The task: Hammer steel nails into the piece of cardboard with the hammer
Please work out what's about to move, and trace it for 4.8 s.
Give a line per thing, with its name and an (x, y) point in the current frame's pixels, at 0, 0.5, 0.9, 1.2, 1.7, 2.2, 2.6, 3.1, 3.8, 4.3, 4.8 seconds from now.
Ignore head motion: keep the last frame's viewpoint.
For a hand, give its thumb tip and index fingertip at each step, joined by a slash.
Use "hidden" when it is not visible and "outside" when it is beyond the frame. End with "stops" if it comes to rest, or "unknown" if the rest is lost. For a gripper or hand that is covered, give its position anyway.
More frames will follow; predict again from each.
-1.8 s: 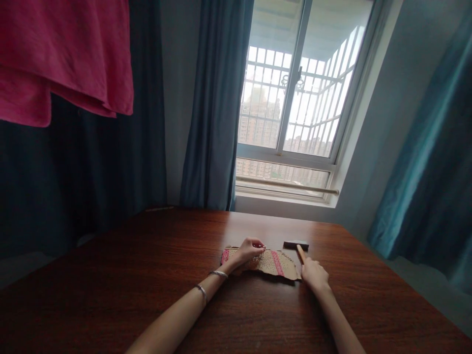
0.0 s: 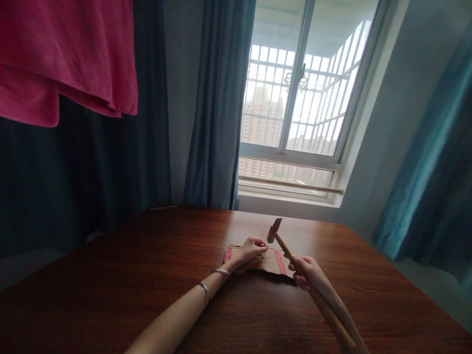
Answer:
wooden-handled hammer: (296, 265) (295, 267) (296, 265) (298, 265) (297, 267) (296, 268) (294, 270) (295, 268) (294, 270) (288, 266) (284, 268)
left hand: (267, 248)/(268, 248) (268, 248)/(267, 249) (268, 248)/(267, 249) (268, 248)/(266, 249) (267, 248)/(267, 248) (267, 248)/(267, 249) (267, 248)/(267, 250) (264, 243)/(263, 239) (261, 248)/(262, 248) stops
right hand: (291, 255)/(290, 262) (290, 256)/(289, 264) (290, 255)/(288, 263) (292, 254)/(287, 259) (290, 255)/(288, 262) (290, 256)/(289, 265) (288, 255)/(287, 266) (289, 255)/(289, 264) (287, 256)/(287, 266) (282, 253)/(280, 261) (279, 253)/(277, 261)

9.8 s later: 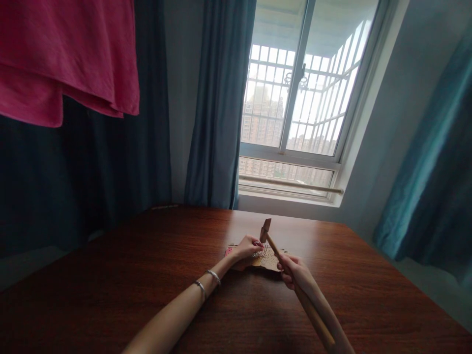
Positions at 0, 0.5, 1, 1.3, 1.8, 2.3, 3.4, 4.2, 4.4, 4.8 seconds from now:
wooden-handled hammer: (286, 267) (287, 268) (286, 269) (286, 268) (286, 268) (286, 267) (312, 274) (312, 277) (311, 277) (306, 258)
left hand: (264, 249)/(263, 251) (263, 249)/(263, 250) (263, 250)/(263, 250) (263, 250)/(263, 250) (263, 250)/(263, 250) (265, 249)/(265, 246) (243, 252)/(247, 239) (249, 256)/(249, 242) (249, 257)/(251, 242) (248, 257)/(250, 246)
right hand: (281, 253)/(278, 261) (281, 253)/(279, 261) (280, 254)/(279, 263) (280, 253)/(278, 260) (280, 253)/(276, 260) (281, 252)/(280, 261) (309, 267)/(307, 262) (308, 271)/(309, 271) (306, 265)/(308, 264) (271, 253)/(270, 243)

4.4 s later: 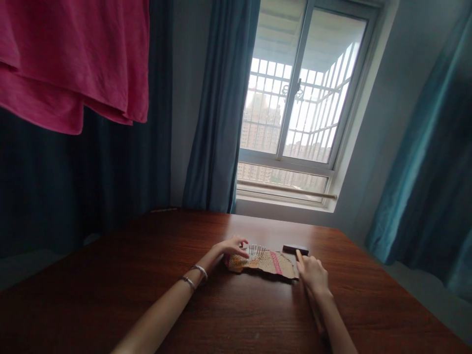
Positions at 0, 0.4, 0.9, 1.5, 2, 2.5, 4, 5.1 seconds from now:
wooden-handled hammer: (305, 276) (300, 259) (300, 259) (300, 259) (300, 259) (300, 259) (300, 259) (288, 261)
torn printed cardboard piece: (262, 262) (261, 260) (260, 263) (260, 263) (261, 263) (260, 262) (348, 280) (340, 271)
left hand: (247, 258)/(248, 244) (246, 258)/(248, 248) (246, 258)/(249, 248) (246, 258)/(250, 248) (244, 252)/(248, 250) (241, 240)/(245, 236) (282, 261)/(279, 254) (294, 254)/(291, 241)
right hand: (300, 265)/(302, 264) (268, 254)/(266, 244) (265, 258)/(265, 251) (266, 257)/(264, 251) (266, 253)/(263, 252) (265, 254)/(264, 255) (360, 287)/(365, 287) (342, 290)/(359, 284)

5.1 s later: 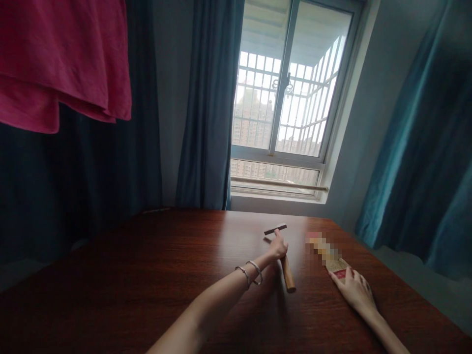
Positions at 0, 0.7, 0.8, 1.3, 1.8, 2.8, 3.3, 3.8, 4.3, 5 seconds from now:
wooden-handled hammer: (282, 253) (164, 246) (149, 255) (133, 266) (140, 261) (169, 233) stops
torn printed cardboard piece: (331, 259) (244, 240) (229, 240) (207, 242) (207, 242) (204, 246) (205, 246) (207, 246) stops
left hand: (287, 245)/(285, 233) (176, 235)/(179, 222) (164, 242)/(168, 228) (150, 253)/(156, 237) (155, 249)/(160, 234) (184, 230)/(185, 219) (182, 221)/(185, 216) (203, 243)/(210, 230) (206, 238)/(210, 235) (203, 238)/(206, 238)
right hand: (333, 275)/(348, 268) (254, 252)/(257, 239) (241, 254)/(244, 238) (226, 257)/(227, 238) (227, 256)/(226, 238) (228, 258)/(227, 238) (229, 257)/(228, 239) (230, 256)/(228, 238) (225, 233)/(222, 229) (220, 238)/(217, 241)

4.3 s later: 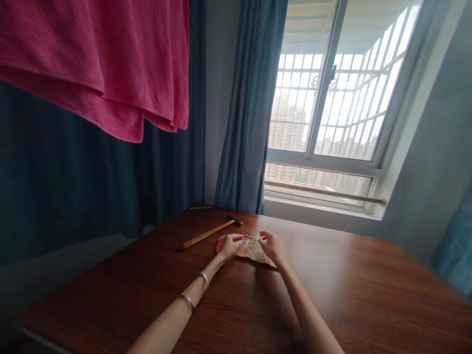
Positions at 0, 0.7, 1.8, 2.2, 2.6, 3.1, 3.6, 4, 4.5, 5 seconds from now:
left hand: (244, 241)/(247, 238) (241, 240)/(244, 240) (241, 264)/(243, 264) (244, 241)/(243, 245) (244, 241)/(245, 238) (244, 239)/(246, 240) (239, 260)/(237, 258) (240, 248)/(241, 244) (244, 241)/(245, 240) (244, 240)/(245, 240)
right hand: (262, 239)/(259, 234) (258, 243)/(254, 246) (253, 273)/(254, 274) (252, 249)/(255, 254) (255, 244)/(253, 245) (255, 242)/(253, 244) (247, 265)/(250, 264) (247, 252)/(250, 257) (254, 250)/(248, 246) (255, 249)/(247, 244)

